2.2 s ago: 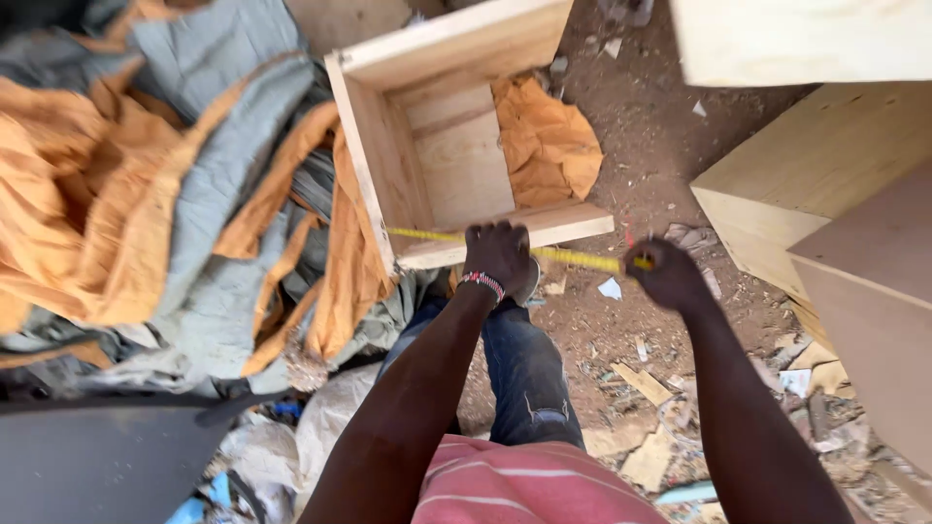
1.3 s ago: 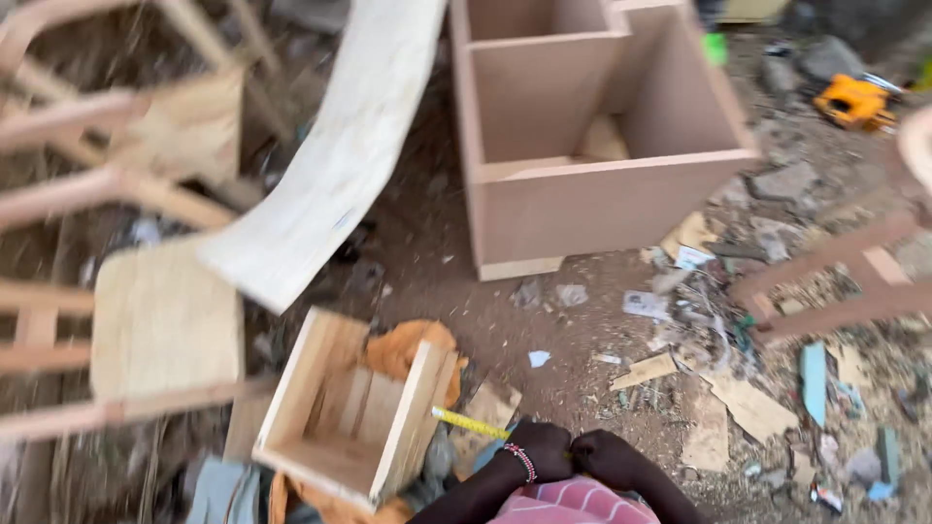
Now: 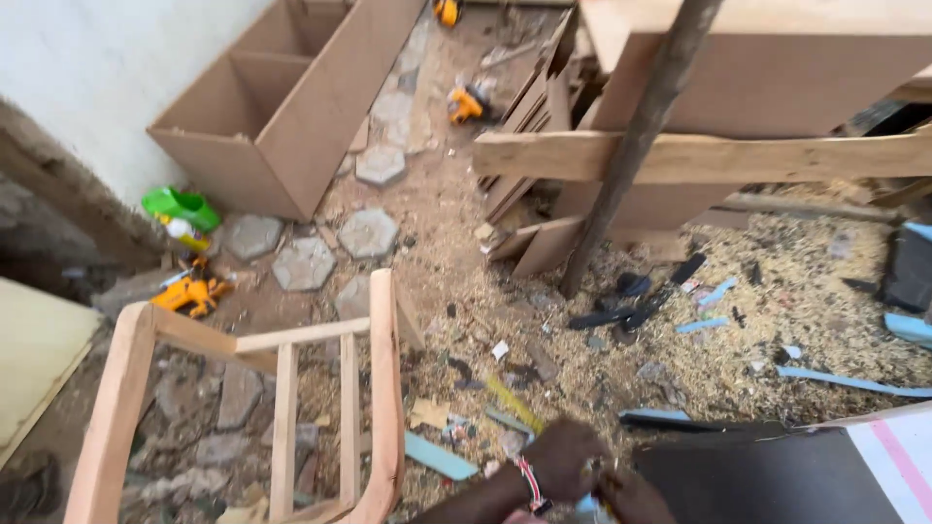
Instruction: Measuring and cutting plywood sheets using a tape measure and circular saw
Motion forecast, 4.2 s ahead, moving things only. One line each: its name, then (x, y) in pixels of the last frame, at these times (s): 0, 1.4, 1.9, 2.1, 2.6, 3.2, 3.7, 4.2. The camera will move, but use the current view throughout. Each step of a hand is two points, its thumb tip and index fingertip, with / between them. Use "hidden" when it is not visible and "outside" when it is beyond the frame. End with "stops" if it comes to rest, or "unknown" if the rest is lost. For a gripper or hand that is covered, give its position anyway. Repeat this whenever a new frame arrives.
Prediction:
yellow tape measure: (527, 416) (397, 41) outside outside outside outside outside outside
left hand: (595, 471)/(604, 471) (415, 41)/(421, 47) outside outside outside outside outside outside

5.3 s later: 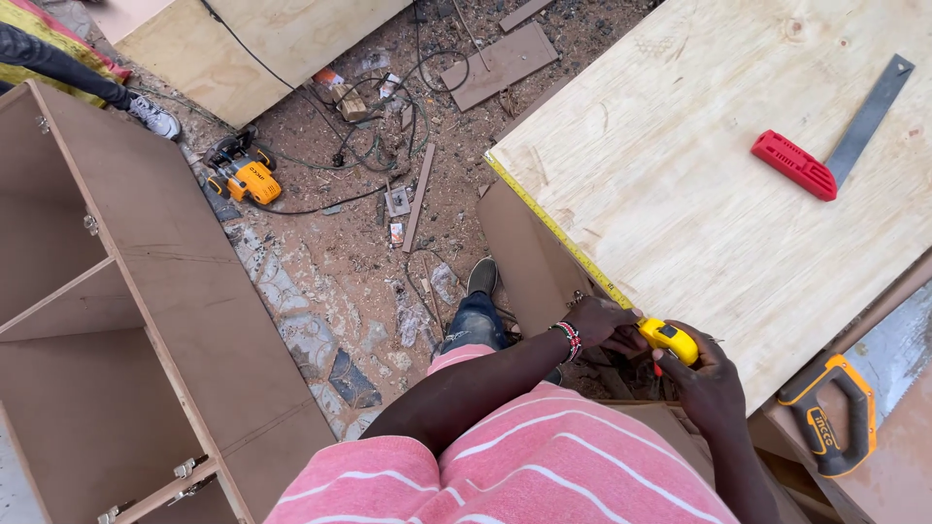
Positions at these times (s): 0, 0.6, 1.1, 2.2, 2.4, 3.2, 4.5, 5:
yellow tape measure: (668, 341) (674, 339) (668, 343) (681, 368) (691, 362) (689, 352) stops
short pencil: hidden hidden hidden (634, 233) (641, 229) (618, 238) (596, 230) (596, 229)
left hand: (645, 313)/(645, 327) (651, 313)/(645, 332) (648, 310)/(643, 333) (631, 326)/(634, 338) (632, 325)/(632, 336) (628, 314)/(629, 330) (633, 316)/(631, 333) (636, 315)/(634, 332)
right hand: (656, 352)/(665, 328) (775, 384)/(772, 343) unknown

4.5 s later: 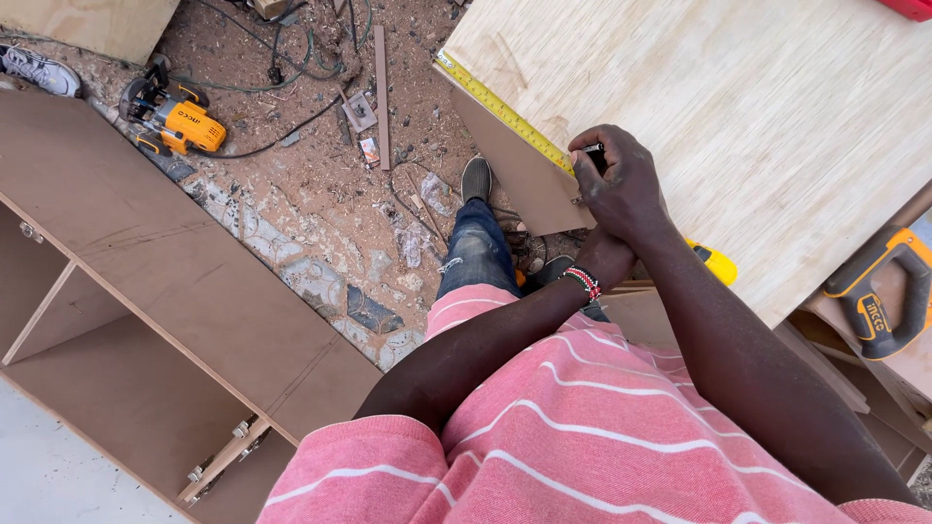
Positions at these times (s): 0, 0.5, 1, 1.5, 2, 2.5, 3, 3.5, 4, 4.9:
yellow tape measure: (712, 263) (714, 260) (714, 258) (714, 259) (659, 247) (692, 239) (696, 180) (735, 203) (730, 209) (730, 209)
red-handled try square: (912, 7) (912, 7) (912, 7) (912, 7) (912, 7) (912, 7) (811, 19) (535, 131) stops
short pencil: (590, 148) (590, 148) (590, 147) (590, 148) (665, 156) (740, 164) (815, 171) (839, 167) (729, 172) (560, 180)
left hand: (645, 227)/(644, 245) (649, 226)/(647, 244) (653, 222)/(651, 241) (653, 218)/(650, 237) (646, 213)/(639, 231) (811, 151)/(760, 107) (722, 28)/outside (462, 142)/(513, 119) (491, 161)/(553, 127) (493, 160)/(553, 128)
right hand: (578, 149)/(571, 144) (578, 148)/(571, 146) (581, 148)/(573, 145) (579, 146)/(571, 143) (679, 154)/(660, 141) (791, 224)/(772, 232) (730, 172)/(794, 165) (741, 162)/(811, 153) (598, 198)/(610, 172) (557, 171)/(565, 172)

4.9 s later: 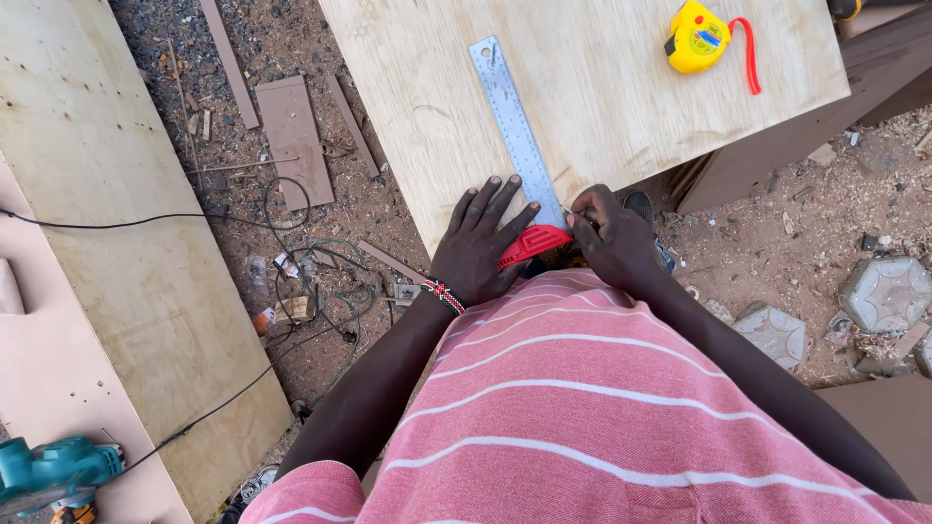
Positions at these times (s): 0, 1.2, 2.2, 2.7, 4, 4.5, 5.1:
red-handled try square: (536, 230) (537, 230) (582, 52) hidden hidden (574, 41) (574, 41)
orange circular saw: (620, 259) (620, 259) (620, 259) (620, 259) (588, 323) (623, 494) (685, 469)
short pencil: (581, 217) hidden (703, 277) hidden hidden hidden hidden
left hand: (533, 261)/(540, 205) (533, 259)/(540, 203) (576, 101)/(581, 51) (607, 331)/(602, 329) (607, 379)/(625, 372) (628, 501)/(637, 456) (665, 513)/(682, 497)
right hand: (573, 216)/(577, 208) (583, 222)/(583, 216) (701, 283)/(696, 280) (770, 264)/(750, 267) (614, 333)/(614, 335) outside (726, 387)/(735, 383)

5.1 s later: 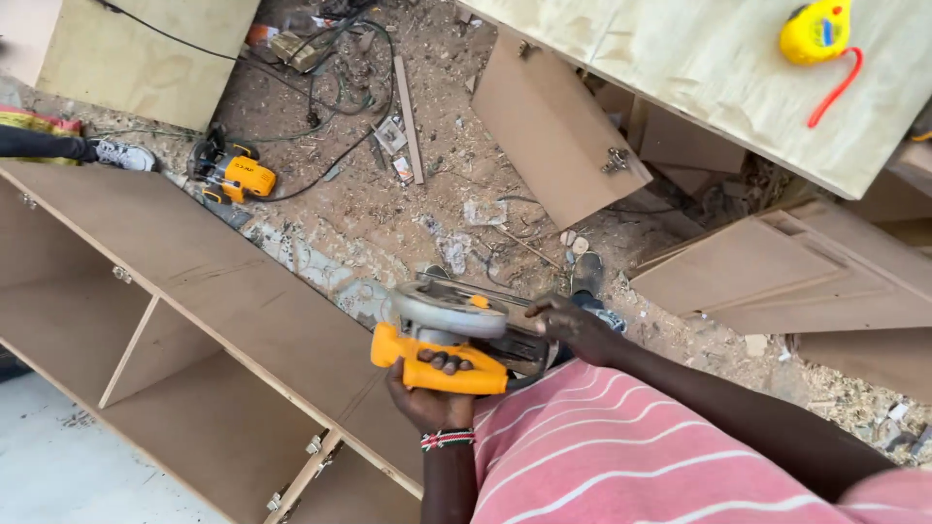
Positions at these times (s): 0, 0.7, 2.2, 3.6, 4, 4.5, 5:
orange circular saw: (451, 335) (286, 463) (493, 77) (504, 62) (503, 61) (494, 68) (495, 61)
left hand: (403, 359)/(427, 363) (253, 457)/(272, 415) (475, 6)/(489, 59) outside/(512, 47) outside/(513, 42) outside/(511, 42) outside/(514, 36)
right hand: (538, 329)/(546, 340) (623, 319)/(612, 316) (565, 128)/(561, 166) (613, 27)/(575, 68) (605, 42)/(571, 67) (589, 72)/(557, 94) (595, 66)/(556, 100)

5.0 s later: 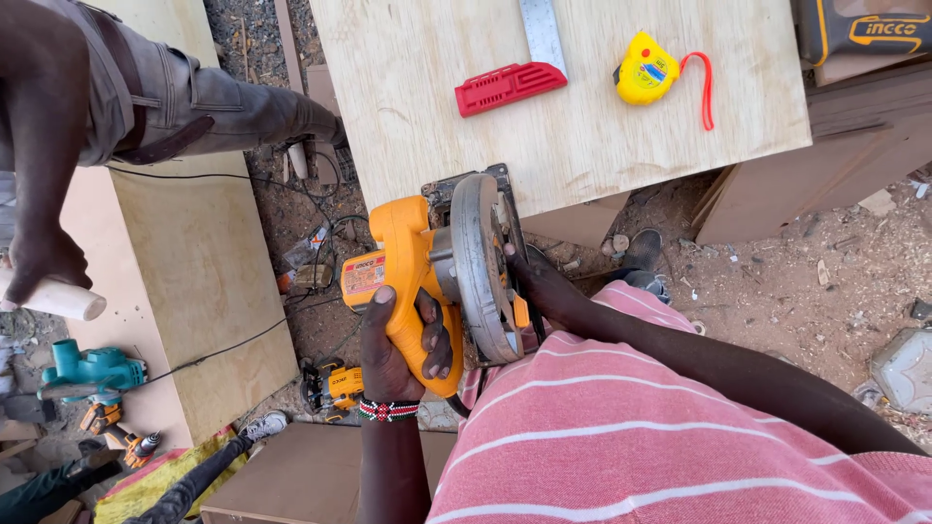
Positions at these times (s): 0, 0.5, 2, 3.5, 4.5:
orange circular saw: (437, 274) (436, 276) (420, 291) (416, 287) (412, 284)
left hand: (388, 296)/(431, 319) (385, 300)/(435, 318) (395, 309)/(433, 300) (402, 309)/(431, 295) (407, 312)/(434, 293)
right hand: (503, 242)/(498, 268) (494, 232)/(501, 277) (552, 224)/(549, 232) (514, 205)/(518, 199) (554, 263)/(544, 258)

